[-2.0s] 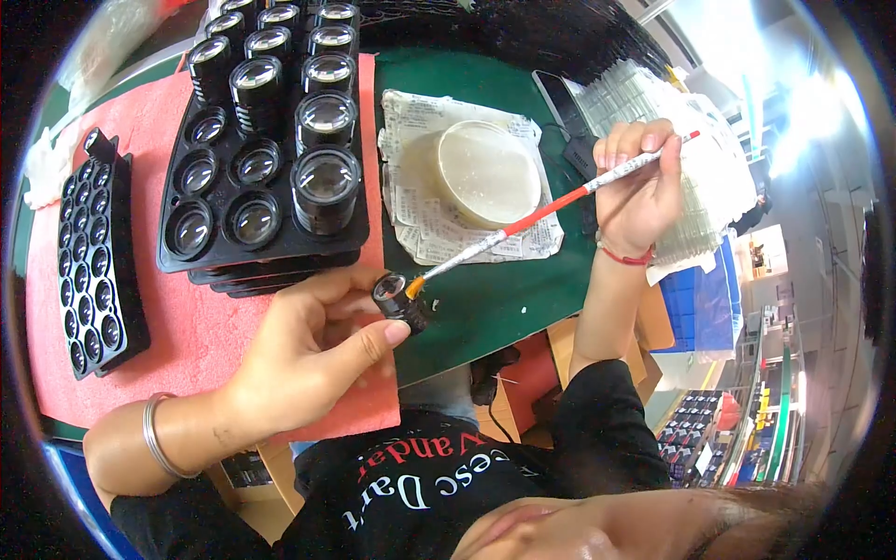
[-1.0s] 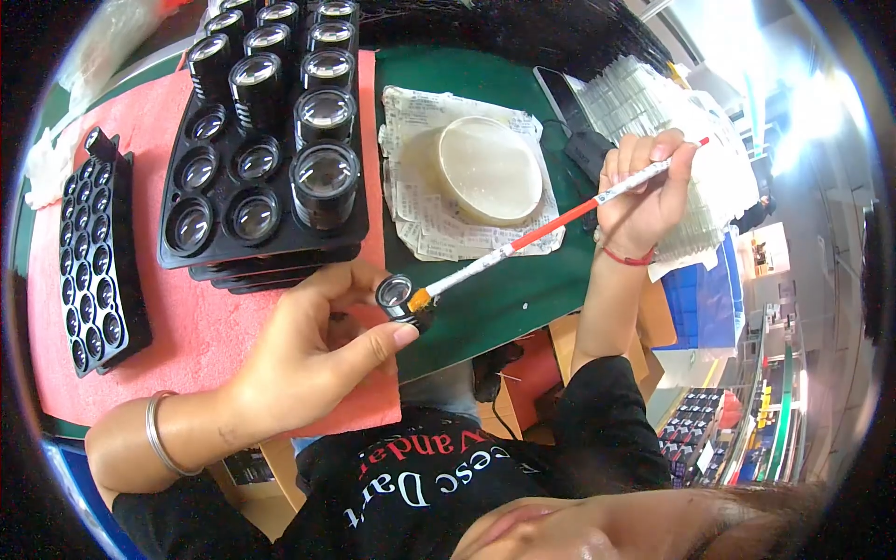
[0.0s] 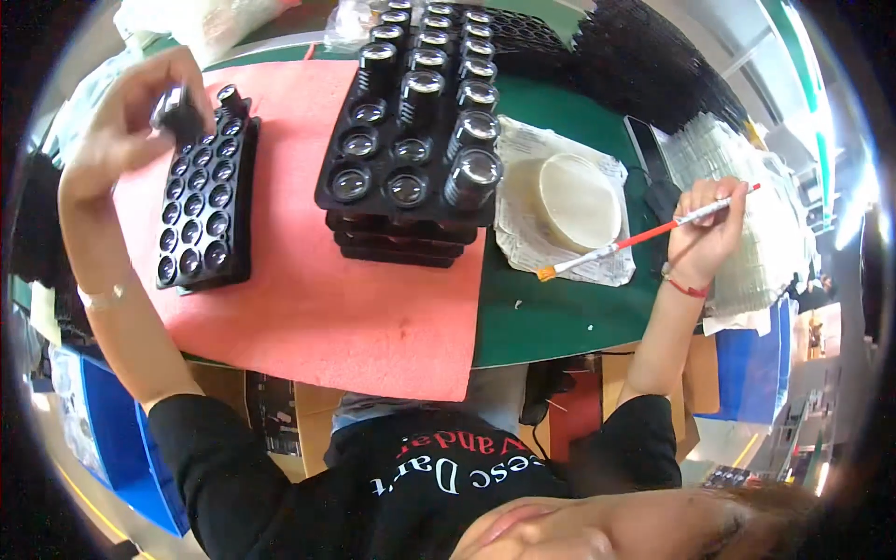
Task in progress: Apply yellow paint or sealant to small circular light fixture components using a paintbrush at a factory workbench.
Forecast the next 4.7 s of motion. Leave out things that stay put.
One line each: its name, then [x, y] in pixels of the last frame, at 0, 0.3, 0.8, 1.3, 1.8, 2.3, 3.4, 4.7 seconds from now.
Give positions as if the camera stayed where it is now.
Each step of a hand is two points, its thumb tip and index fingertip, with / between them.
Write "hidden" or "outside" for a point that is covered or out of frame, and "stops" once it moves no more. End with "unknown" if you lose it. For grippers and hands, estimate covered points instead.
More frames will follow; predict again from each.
red and white paintbrush: [650, 234] [649, 228] [648, 224] [645, 226] [640, 226] [667, 190] [657, 207] [641, 240]
black cylindrical lens component: [179, 113] [202, 110] stops
black cylindrical lens component: [473, 178] [473, 178] [473, 178] [473, 178] [473, 178] [380, 188] [467, 302] [484, 294]
left hand: [167, 146]/[194, 110] [192, 120]/[200, 103] [197, 125]/[199, 106] [194, 88]/[204, 62] [372, 185]/[357, 134] [415, 207]/[433, 159] [488, 325]/[474, 311] [491, 308]/[499, 295]
right hand: [746, 189]/[724, 200] [743, 180]/[722, 194] [742, 179]/[720, 193] [743, 180]/[720, 193] [739, 180]/[716, 191] [760, 205]/[729, 194] [758, 191]/[736, 191] [756, 206]/[729, 210]

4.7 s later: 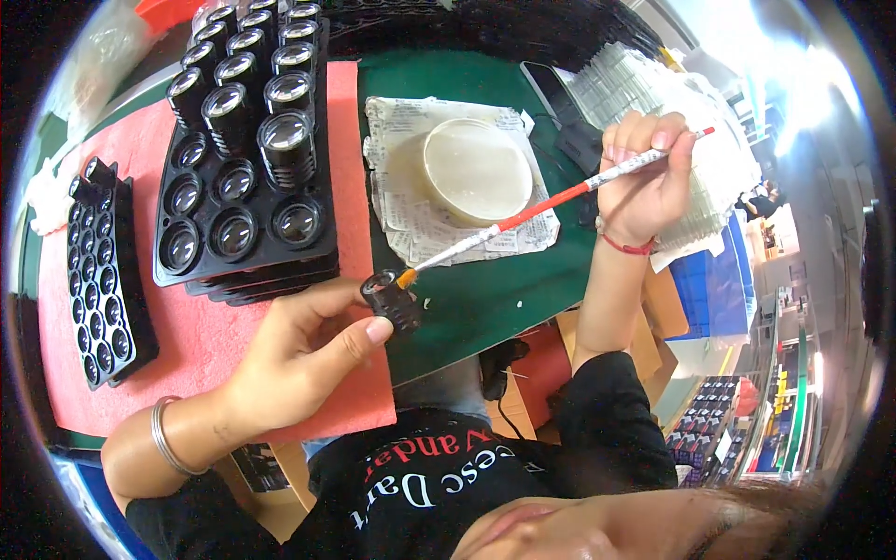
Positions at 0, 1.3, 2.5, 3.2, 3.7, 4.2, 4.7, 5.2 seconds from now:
red and white paintbrush: [557, 200] [571, 159] [595, 131] [588, 147] [558, 202] [552, 205] [557, 201] [568, 177]
black cylindrical lens component: [391, 301] [72, 206] hidden hidden [68, 210] stops
black cylindrical lens component: [189, 98] [189, 98] [309, 372] [393, 333] [395, 300] [396, 298] [397, 297] [389, 411]
left hand: [387, 327]/[400, 304] [68, 216]/[67, 204] [268, 367]/[245, 309] [392, 356]/[394, 313] [405, 328]/[389, 307] [406, 326]/[389, 317] [399, 324]/[395, 285] [357, 426]/[372, 391]
right hand: [694, 137]/[661, 146] [686, 114]/[657, 127] [676, 119]/[634, 117] [685, 117]/[646, 125] [690, 122]/[658, 131] [692, 133]/[657, 143] [692, 133]/[657, 146] [685, 118]/[653, 133]

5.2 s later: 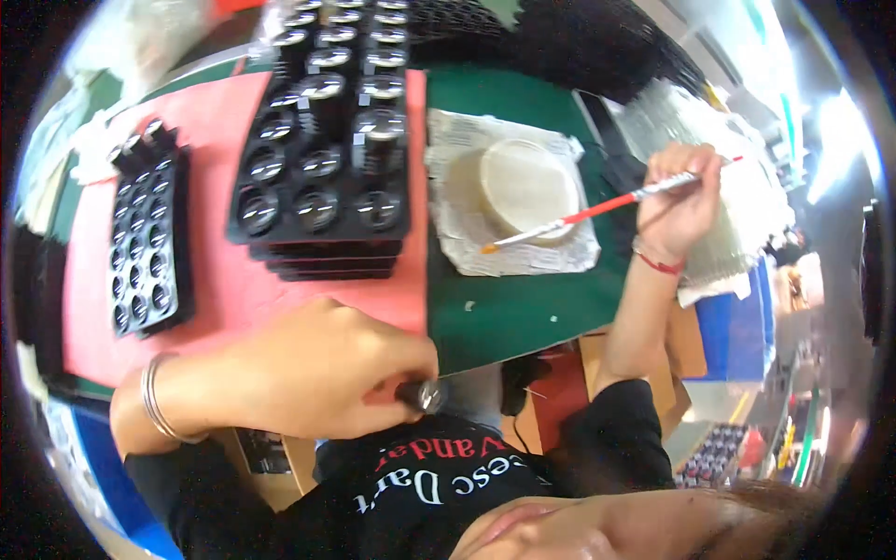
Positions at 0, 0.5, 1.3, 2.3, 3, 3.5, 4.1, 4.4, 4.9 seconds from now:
red and white paintbrush: [613, 204] [612, 200] [612, 200] [628, 175] [645, 178] [620, 183] [605, 245] [608, 250] [613, 245]
black cylindrical lens component: [423, 396] [158, 177] [161, 143] hidden hidden hidden [160, 147] stops
black cylindrical lens component: [323, 104] [323, 104] [323, 104] hidden [428, 309] [431, 298] [449, 302] stops
left hand: [391, 404]/[411, 374] [143, 209]/[147, 172] [157, 159]/[136, 161] [259, 165]/[266, 100] [432, 316]/[442, 296] [442, 315]/[448, 285] [455, 318]/[457, 289] [455, 323]/[462, 292] [448, 328]/[457, 294]
right hand: [722, 160]/[693, 172] [714, 154]/[688, 167] [714, 158]/[687, 171] [713, 163]/[676, 163] [713, 167]/[677, 171] [734, 165]/[707, 166] [748, 196]/[714, 199] [752, 205]/[719, 209] [753, 203]/[720, 206]

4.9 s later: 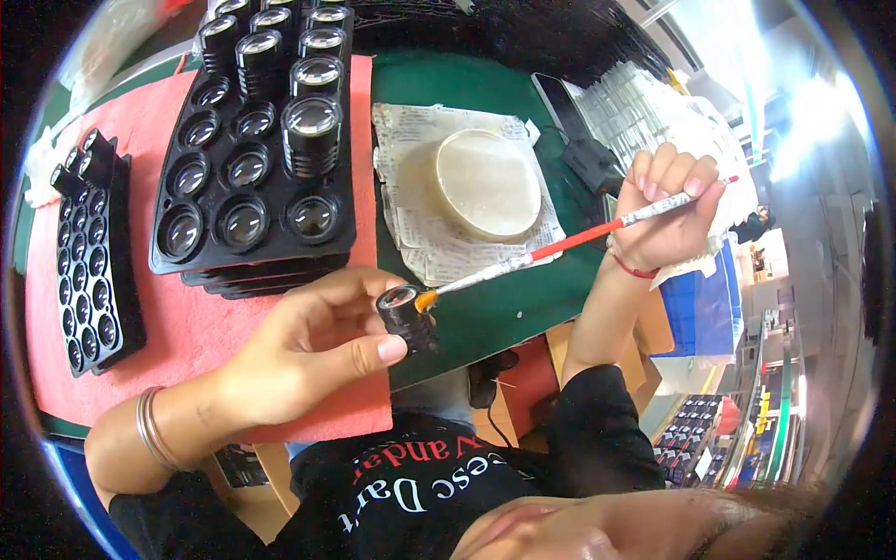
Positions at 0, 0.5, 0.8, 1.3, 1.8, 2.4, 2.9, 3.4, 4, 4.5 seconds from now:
red and white paintbrush: [581, 237] [589, 248] [579, 256] [562, 238] [568, 230] [582, 188] [579, 184] [577, 168] [586, 164] [611, 172]
black cylindrical lens component: [406, 318] [398, 322] [395, 318] [400, 316] [401, 320] [107, 377] [78, 182] [79, 183] [82, 178] hidden
black cylindrical lens component: [311, 134] [311, 134] [311, 134] [311, 134] [311, 134] [311, 134] [311, 134] [311, 134] [311, 134] [272, 136]
left hand: [407, 349]/[414, 306] [407, 360]/[396, 314] [405, 360]/[387, 314] [406, 352]/[400, 311] [403, 349]/[404, 304] [109, 422]/[76, 315] [76, 199]/[68, 182] [79, 200]/[70, 184] [71, 153]/[68, 146] [294, 167]/[255, 118]
right hand: [732, 190]/[697, 194] [733, 187]/[700, 193] [731, 188]/[692, 193] [708, 170]/[670, 176] [706, 167]/[667, 175] [699, 146]/[671, 163] [694, 147]/[664, 165] [696, 152]/[662, 160] [693, 160]/[660, 155] [694, 168]/[660, 162]

